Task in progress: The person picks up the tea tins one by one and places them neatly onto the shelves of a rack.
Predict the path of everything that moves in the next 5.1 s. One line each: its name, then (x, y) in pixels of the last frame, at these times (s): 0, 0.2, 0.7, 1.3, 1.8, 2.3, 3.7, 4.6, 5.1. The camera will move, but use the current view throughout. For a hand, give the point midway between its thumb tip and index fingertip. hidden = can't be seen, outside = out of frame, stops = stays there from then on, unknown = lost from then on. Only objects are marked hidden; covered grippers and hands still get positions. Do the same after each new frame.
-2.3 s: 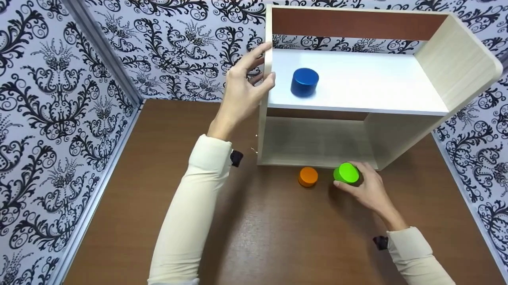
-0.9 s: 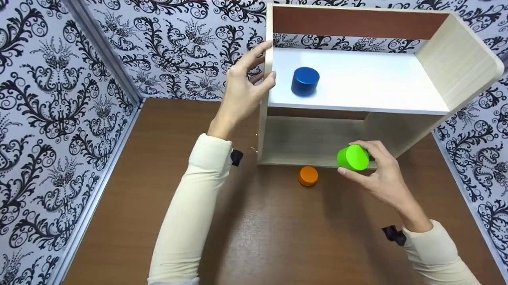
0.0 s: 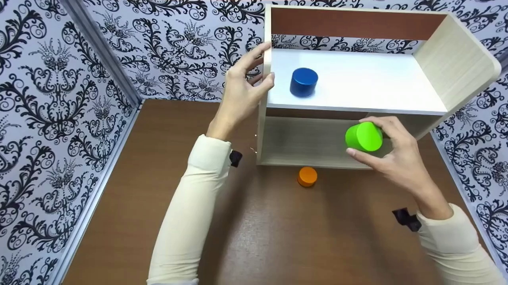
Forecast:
green tea tin: (364, 137) (367, 130) (371, 114) (371, 94) (366, 83) (360, 80) (349, 84) stops
right hand: (356, 139) (358, 133) (362, 116) (362, 97) (357, 87) (353, 84) (342, 87) stops

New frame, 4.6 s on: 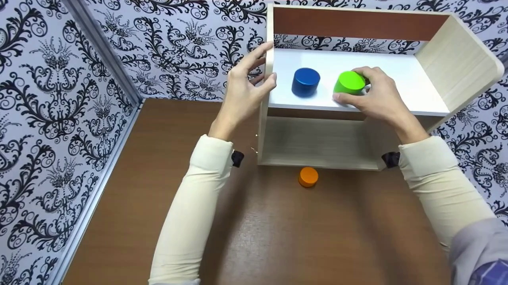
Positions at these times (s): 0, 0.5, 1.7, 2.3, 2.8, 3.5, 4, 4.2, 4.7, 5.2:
right hand: (343, 87) (342, 87) (356, 83) (366, 87) (371, 93) (373, 111) (372, 123) (370, 127) (360, 140) (352, 149)

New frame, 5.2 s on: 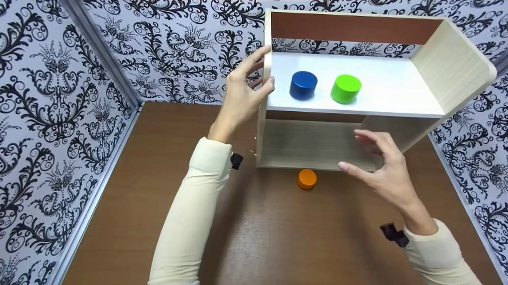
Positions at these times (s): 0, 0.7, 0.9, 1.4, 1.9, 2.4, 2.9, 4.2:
right hand: (349, 151) (339, 163) (336, 165) (330, 169) (324, 174) (322, 177) (321, 181) (319, 192)

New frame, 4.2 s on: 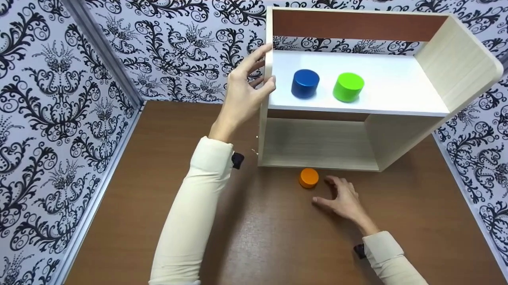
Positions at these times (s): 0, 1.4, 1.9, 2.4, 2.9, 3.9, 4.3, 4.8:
orange tea tin: (309, 178) (309, 178) (309, 177) (308, 178) (309, 180) (315, 178) (317, 176) (320, 175)
right hand: (321, 191) (307, 180) (306, 180) (306, 181) (307, 183) (312, 182) (313, 181) (316, 179)

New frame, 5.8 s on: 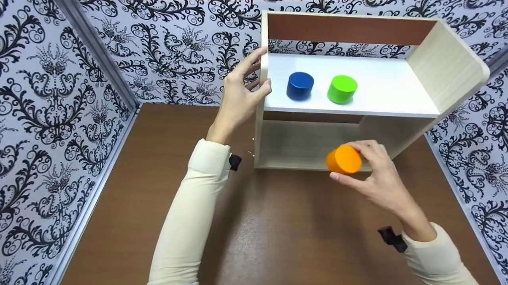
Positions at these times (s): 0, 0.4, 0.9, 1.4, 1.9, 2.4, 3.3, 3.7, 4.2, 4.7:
orange tea tin: (344, 160) (355, 149) (368, 139) (379, 126) (389, 108) (395, 92) (393, 83) (389, 86) (386, 90) (386, 90)
right hand: (338, 165) (350, 154) (362, 143) (372, 130) (382, 114) (389, 97) (389, 88) (385, 90) stops

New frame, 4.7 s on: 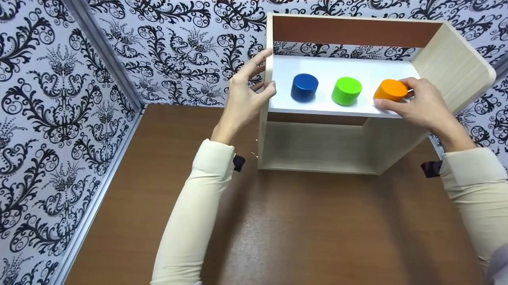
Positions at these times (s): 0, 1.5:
right hand: (388, 94) (406, 92)

